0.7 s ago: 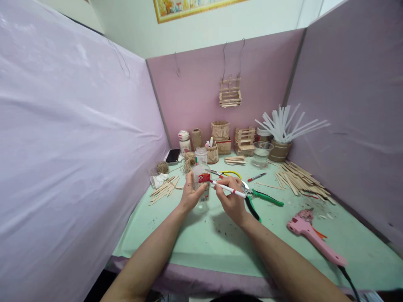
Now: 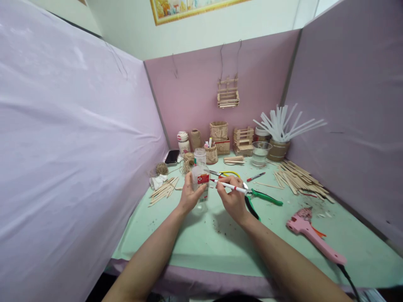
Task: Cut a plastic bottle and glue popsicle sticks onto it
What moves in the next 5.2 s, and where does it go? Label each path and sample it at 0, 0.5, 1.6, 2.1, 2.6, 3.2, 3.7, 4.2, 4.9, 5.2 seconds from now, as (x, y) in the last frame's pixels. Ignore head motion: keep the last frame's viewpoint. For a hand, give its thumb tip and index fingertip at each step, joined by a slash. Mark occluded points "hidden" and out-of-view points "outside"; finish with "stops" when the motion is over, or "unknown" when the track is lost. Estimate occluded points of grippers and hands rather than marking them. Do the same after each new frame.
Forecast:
clear plastic bottle with label: (200, 177) (196, 178) (196, 177) (195, 177) (186, 173) (186, 173) (189, 175) (194, 176) (200, 178) (200, 178)
white and red marker pen: (230, 186) (245, 175) (238, 178) (251, 177) (230, 184) (226, 186) (243, 177) (243, 178) (233, 180) (232, 182)
left hand: (205, 184)/(198, 172) (197, 181)/(198, 173) (196, 178)/(203, 177) (192, 182)/(202, 177) (178, 177)/(194, 170) (175, 176)/(193, 169) (183, 177)/(194, 173) (191, 177)/(201, 173) (206, 187)/(198, 173) (206, 188)/(199, 170)
right hand: (219, 181)/(219, 185) (235, 170)/(236, 173) (228, 173)/(228, 176) (238, 166)/(247, 171) (222, 181)/(226, 179) (221, 187)/(223, 184) (231, 171)/(240, 173) (231, 171)/(239, 173) (219, 177)/(228, 176) (219, 178)/(228, 176)

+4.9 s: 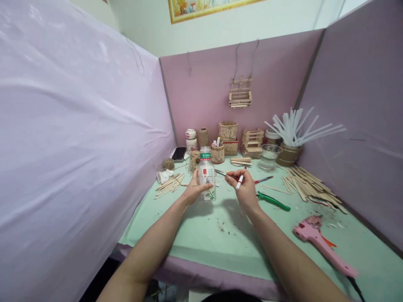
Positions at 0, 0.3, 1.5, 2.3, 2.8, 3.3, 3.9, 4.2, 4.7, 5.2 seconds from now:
white and red marker pen: (241, 180) (240, 181) (239, 182) (238, 183) (237, 183) (234, 201) (226, 201) (227, 200) (227, 202) (229, 185)
right hand: (226, 175)/(235, 175) (226, 176)/(235, 175) (223, 179)/(232, 179) (223, 179)/(232, 181) (222, 179)/(230, 180) (226, 193)/(215, 187) (216, 195)/(209, 190) (216, 194)/(209, 190) (216, 194)/(210, 190) (221, 183)/(217, 175)

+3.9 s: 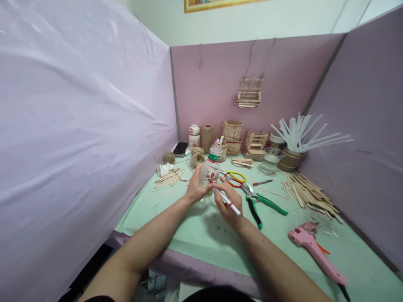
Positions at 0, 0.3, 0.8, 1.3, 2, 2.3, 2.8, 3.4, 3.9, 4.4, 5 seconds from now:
white and red marker pen: (227, 200) (227, 199) (228, 200) (230, 184) (228, 186) (229, 185) (232, 201) (228, 193) stops
right hand: (217, 192)/(210, 186) (216, 191)/(211, 186) (217, 191)/(211, 186) (222, 181)/(220, 173) (224, 181)/(219, 173) (223, 181)/(219, 173) (221, 192)/(213, 185) (219, 187)/(218, 186) stops

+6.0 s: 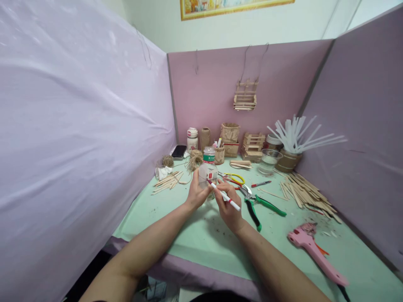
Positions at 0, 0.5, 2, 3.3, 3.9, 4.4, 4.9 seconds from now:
white and red marker pen: (225, 196) (229, 196) (228, 184) (233, 194) (228, 195) stops
right hand: (216, 190)/(215, 189) (221, 190)/(220, 187) (220, 182)/(217, 176) (225, 187)/(218, 178) (219, 191)/(216, 188) stops

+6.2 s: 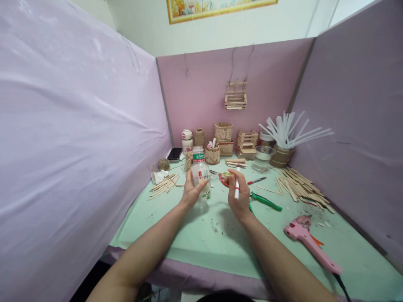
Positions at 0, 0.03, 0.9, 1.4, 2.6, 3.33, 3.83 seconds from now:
clear plastic bottle with label: (200, 174) (200, 174) (201, 176) (196, 171) (160, 165) (168, 163) (166, 163)
white and red marker pen: (237, 185) (237, 185) (238, 179) (232, 180) (223, 171) (236, 136) hidden
left hand: (206, 179)/(198, 169) (206, 178)/(198, 169) (202, 178)/(202, 173) (195, 174)/(200, 170) (158, 160)/(171, 156) (170, 161)/(178, 158) (172, 162)/(180, 158)
right hand: (231, 177)/(228, 171) (230, 177)/(228, 171) (226, 175)/(231, 172) (226, 178)/(228, 175) (222, 174)/(220, 170) (236, 142)/(233, 139) unknown

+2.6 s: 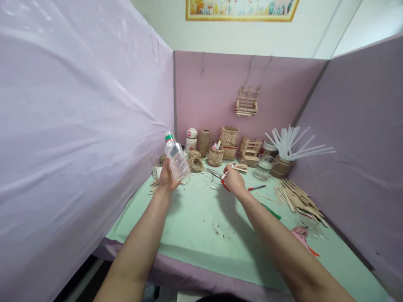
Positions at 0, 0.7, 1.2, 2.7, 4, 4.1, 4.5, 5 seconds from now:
clear plastic bottle with label: (177, 159) (184, 158) (181, 157) (218, 171) stops
white and red marker pen: (227, 174) (244, 141) hidden (238, 185) (241, 192) (241, 192) (237, 190) (235, 189)
small white marker cap: (213, 187) (213, 187) (213, 187) hidden (212, 178) (212, 179) (217, 186) (219, 184)
left hand: (168, 154)/(180, 152) (179, 156)/(186, 154) (182, 158)/(188, 155) (203, 175)/(196, 166) (212, 177)/(208, 175) (213, 178)/(209, 176) (218, 184)/(214, 181) (219, 182)/(214, 180)
right hand: (226, 176)/(223, 173) (243, 147)/(240, 144) unknown

